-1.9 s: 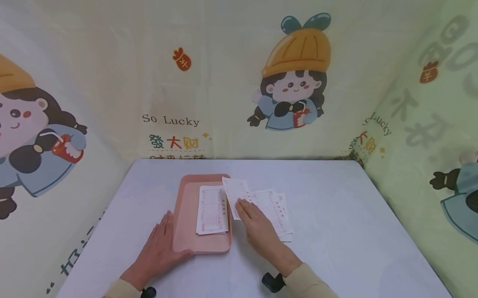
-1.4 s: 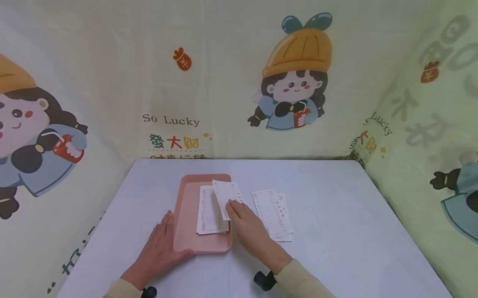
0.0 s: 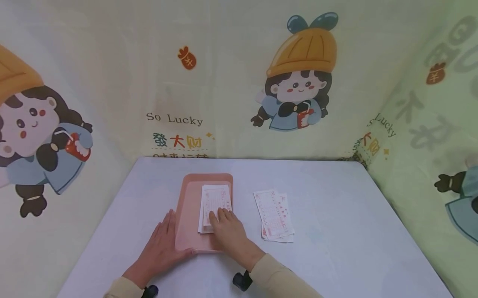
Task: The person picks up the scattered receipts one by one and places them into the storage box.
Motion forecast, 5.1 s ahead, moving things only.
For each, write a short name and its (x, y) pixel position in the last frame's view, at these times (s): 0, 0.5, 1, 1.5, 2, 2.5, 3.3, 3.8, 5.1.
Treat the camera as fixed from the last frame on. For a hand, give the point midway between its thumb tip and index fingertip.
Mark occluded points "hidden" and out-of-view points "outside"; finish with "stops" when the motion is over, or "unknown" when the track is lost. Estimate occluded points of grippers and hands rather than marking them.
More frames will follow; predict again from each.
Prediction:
right hand: (214, 222) (208, 228) (220, 221) (235, 219) (253, 218) (264, 219) (275, 224) (274, 230) (272, 233)

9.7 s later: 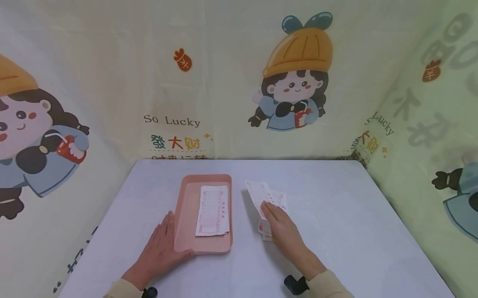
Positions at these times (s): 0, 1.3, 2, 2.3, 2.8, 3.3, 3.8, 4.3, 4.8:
white receipt with red print: (261, 199) (234, 196) (217, 200) (214, 201) (215, 204) stops
right hand: (267, 215) (239, 212) (219, 216) (214, 216) (211, 219) (213, 226) (234, 220) (254, 220) (267, 221)

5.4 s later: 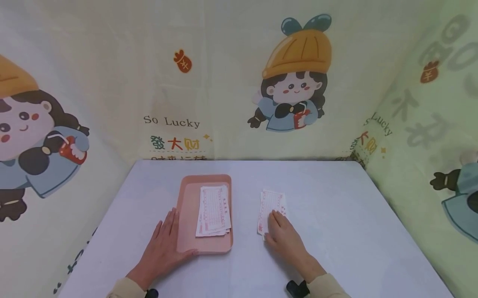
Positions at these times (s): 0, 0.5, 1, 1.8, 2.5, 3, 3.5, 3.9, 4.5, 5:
white receipt with red print: (272, 209) (272, 209) (272, 212) (275, 212) (273, 211) (273, 210) (270, 207) (265, 203) (251, 197) (237, 196)
right hand: (269, 226) (268, 230) (267, 230) (270, 230) (271, 231) (271, 227) (271, 223) (267, 219) (253, 213) (238, 213)

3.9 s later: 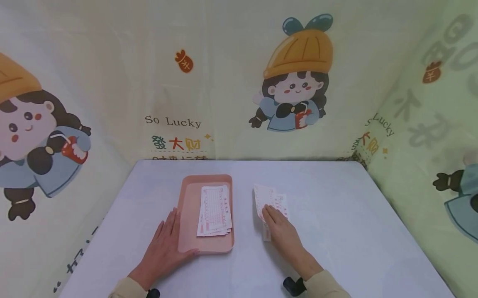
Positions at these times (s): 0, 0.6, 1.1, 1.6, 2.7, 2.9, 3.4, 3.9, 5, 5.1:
white receipt with red print: (266, 203) (252, 197) (238, 196) (224, 200) (215, 207) (214, 210) stops
right hand: (268, 220) (254, 213) (239, 213) (223, 219) (209, 225) (209, 227) (223, 221) (239, 219) (265, 225) (266, 227)

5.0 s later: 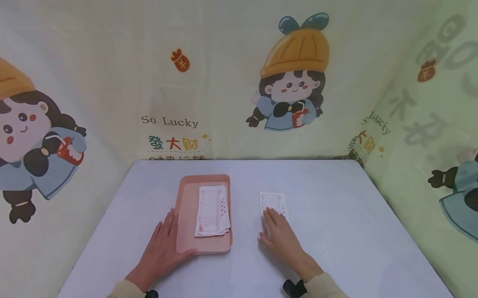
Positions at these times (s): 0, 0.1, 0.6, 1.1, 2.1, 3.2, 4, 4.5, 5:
right hand: (263, 225) (264, 226) (268, 228) (267, 234) (269, 232) (271, 232) (273, 230) (273, 226) (271, 224)

